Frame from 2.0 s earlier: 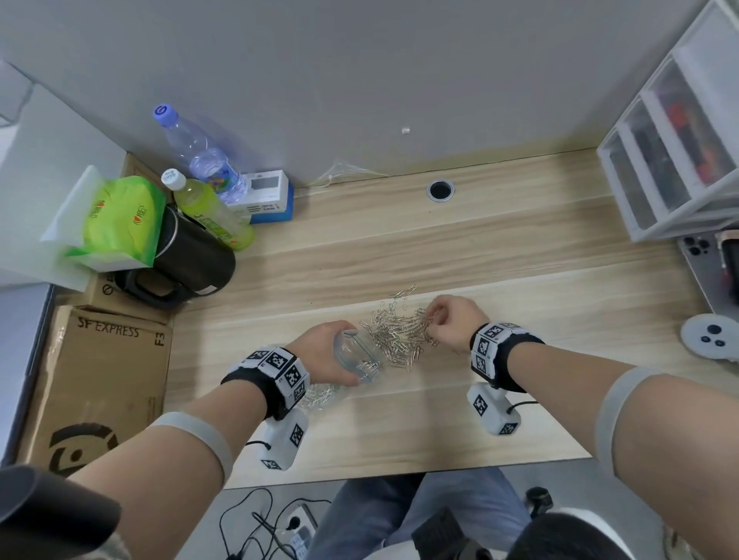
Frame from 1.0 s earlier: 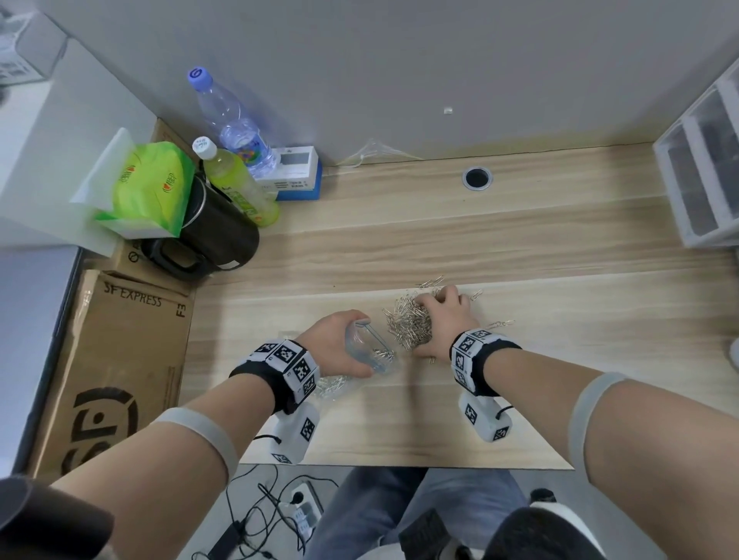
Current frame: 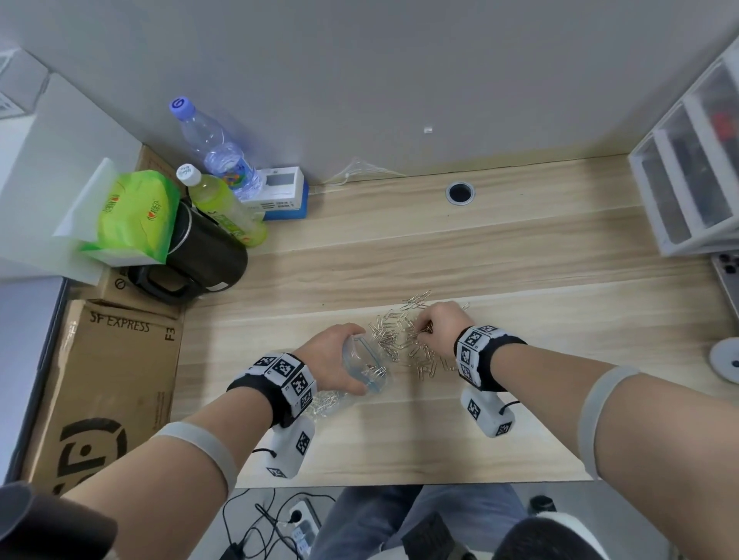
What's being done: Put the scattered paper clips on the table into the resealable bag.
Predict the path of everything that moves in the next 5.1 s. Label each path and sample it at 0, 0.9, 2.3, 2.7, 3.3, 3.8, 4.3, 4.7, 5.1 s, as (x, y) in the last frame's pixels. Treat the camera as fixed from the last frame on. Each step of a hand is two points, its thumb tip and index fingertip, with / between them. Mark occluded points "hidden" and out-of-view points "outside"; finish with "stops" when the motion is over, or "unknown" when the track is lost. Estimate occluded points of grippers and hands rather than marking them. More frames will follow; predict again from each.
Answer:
clear resealable plastic bag: (360, 365) (355, 369) (357, 371) (356, 369) (354, 367) (345, 369) stops
bunch of silver paper clips: (408, 335) (404, 340) (400, 336) (401, 337) (396, 335) (382, 345) (395, 344) (406, 335) (400, 338)
left hand: (367, 387)/(362, 327) (361, 390)/(356, 336) (363, 392)/(355, 340) (362, 390)/(356, 338) (361, 386)/(355, 339) (349, 388)/(347, 343) (347, 388)/(344, 339) stops
right hand: (424, 333)/(417, 332) (409, 329)/(405, 318) (416, 360)/(422, 334) (419, 368)/(414, 324) (405, 364)/(401, 315) (388, 369)/(365, 341) (399, 345)/(389, 346) (412, 369)/(397, 302) (403, 360)/(391, 321)

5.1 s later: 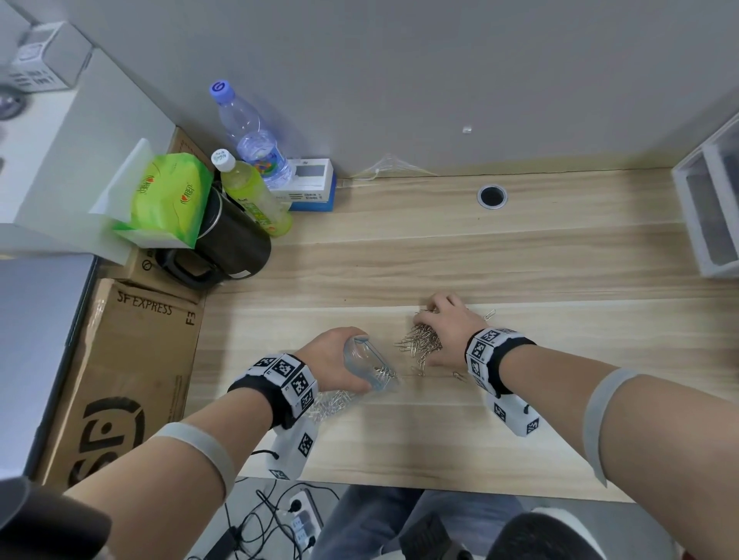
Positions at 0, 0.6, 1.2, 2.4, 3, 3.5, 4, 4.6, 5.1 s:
clear resealable plastic bag: (364, 366) (365, 368) (370, 370) (379, 370) stops
bunch of silver paper clips: (423, 341) (419, 345) (433, 354) (442, 350) (432, 346) (429, 345) stops
left hand: (370, 384)/(368, 335) (373, 387)/(368, 339) (377, 390)/(372, 339) (386, 394)/(382, 337) stops
right hand: (424, 363)/(414, 323) (422, 351)/(417, 339) (436, 334)/(425, 336) (477, 357)/(454, 322) (448, 369)/(441, 327) (453, 360)/(438, 328) (469, 378)/(455, 319) (460, 369)/(451, 318) (437, 364)/(440, 305)

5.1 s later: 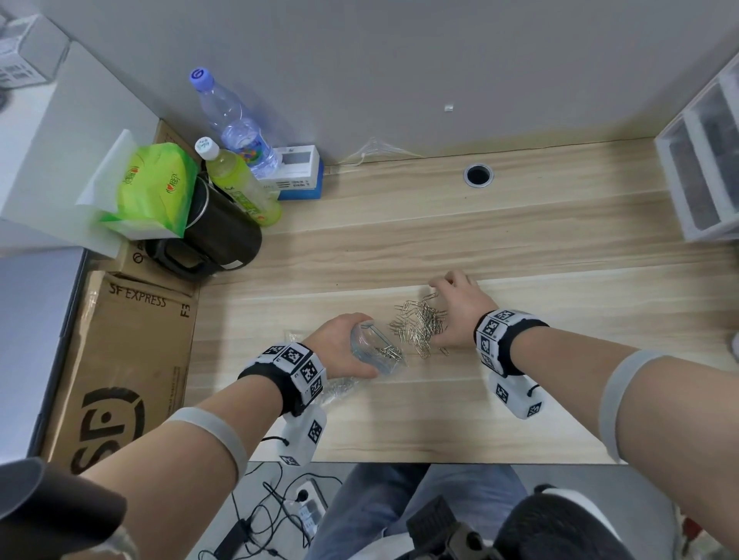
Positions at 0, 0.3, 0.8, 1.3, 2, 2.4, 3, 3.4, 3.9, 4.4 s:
left hand: (378, 369)/(372, 318) (378, 367)/(373, 319) (378, 365)/(373, 316) (379, 365)/(374, 315) (380, 371)/(378, 334) (375, 370)/(369, 315) (376, 371)/(370, 318) stops
right hand: (429, 341)/(431, 284) (416, 356)/(415, 302) (425, 336)/(415, 318) (433, 324)/(420, 324) (372, 355)/(366, 347) (448, 338)/(445, 292) (423, 337)/(421, 305) (406, 356)/(397, 304) (409, 336)/(400, 320) (428, 327)/(420, 328)

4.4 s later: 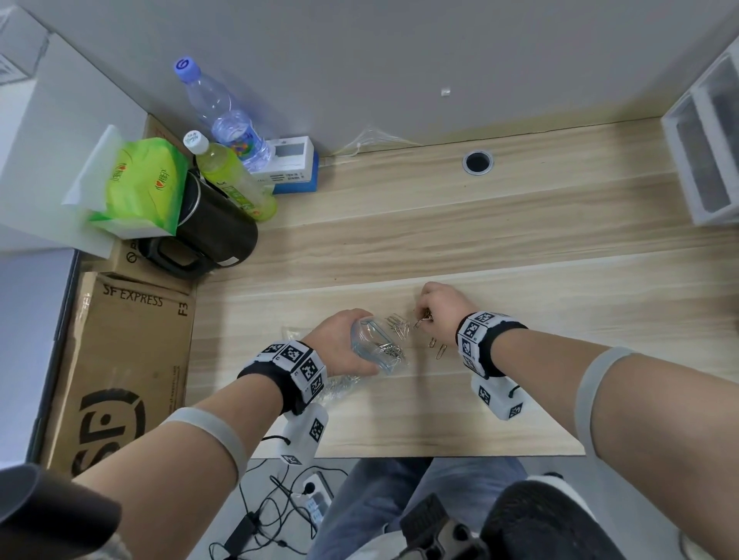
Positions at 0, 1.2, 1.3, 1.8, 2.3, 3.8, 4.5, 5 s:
right hand: (429, 320)/(420, 321) (465, 287)/(461, 292) (484, 286)/(485, 293) (466, 313)/(462, 315) (473, 334)/(475, 338) (431, 328)/(422, 329) (409, 321)/(403, 320) (413, 308)/(409, 301)

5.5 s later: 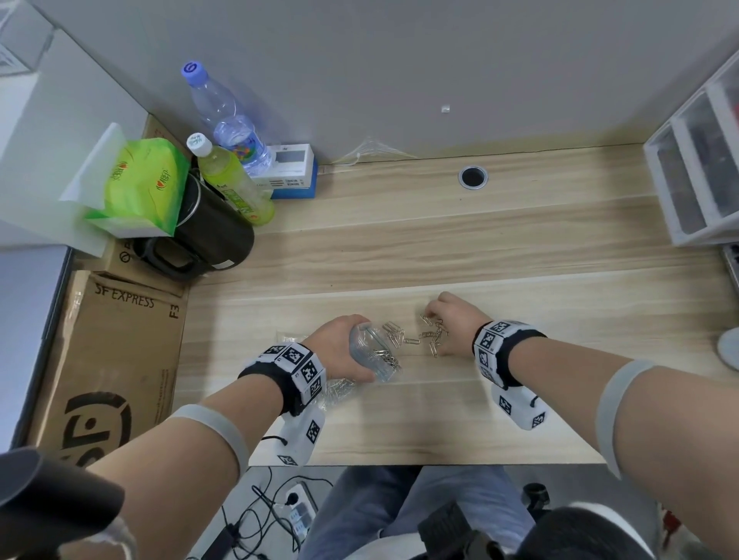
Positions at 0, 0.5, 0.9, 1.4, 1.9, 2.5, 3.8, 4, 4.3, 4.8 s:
bunch of silver paper clips: (430, 336) (427, 335) (423, 334) (421, 335) (419, 336) hidden (393, 333) (389, 336) (399, 335) (419, 337)
left hand: (375, 374)/(368, 319) (376, 376)/(367, 321) (378, 376)/(370, 323) (377, 374)/(372, 325) (377, 375)/(374, 327) (379, 378)/(372, 331) (372, 379)/(367, 331) (370, 378)/(366, 334) (371, 373)/(367, 328) (373, 372)/(368, 326)
right hand: (437, 353)/(426, 315) (425, 357)/(416, 318) (418, 350)/(410, 323) (424, 337)/(413, 335) (430, 336)/(418, 338) (381, 356)/(374, 351) (391, 350)/(379, 318) (388, 341)/(378, 334) (407, 336)/(400, 340) (416, 351)/(404, 318)

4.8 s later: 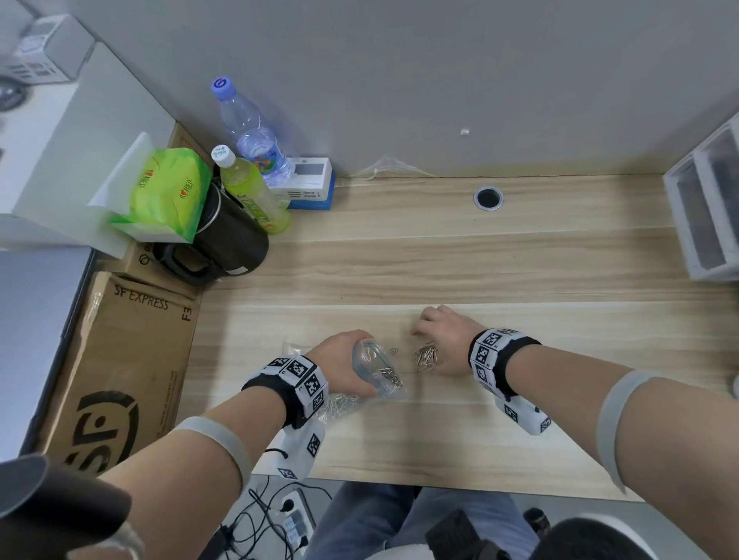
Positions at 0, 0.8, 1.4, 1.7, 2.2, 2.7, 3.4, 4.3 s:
clear resealable plastic bag: (372, 369) (371, 373) (372, 373) (369, 377) (370, 380) stops
left hand: (379, 389)/(376, 342) (378, 393)/(374, 344) (379, 394)/(374, 342) (380, 398)/(380, 357) (376, 403)/(371, 350) stops
right hand: (422, 370)/(412, 336) (429, 362)/(415, 363) (424, 354)/(415, 358) (368, 375)/(366, 371) (446, 359)/(439, 341) (446, 360)/(440, 362) (436, 360)/(421, 351) (446, 356)/(439, 356)

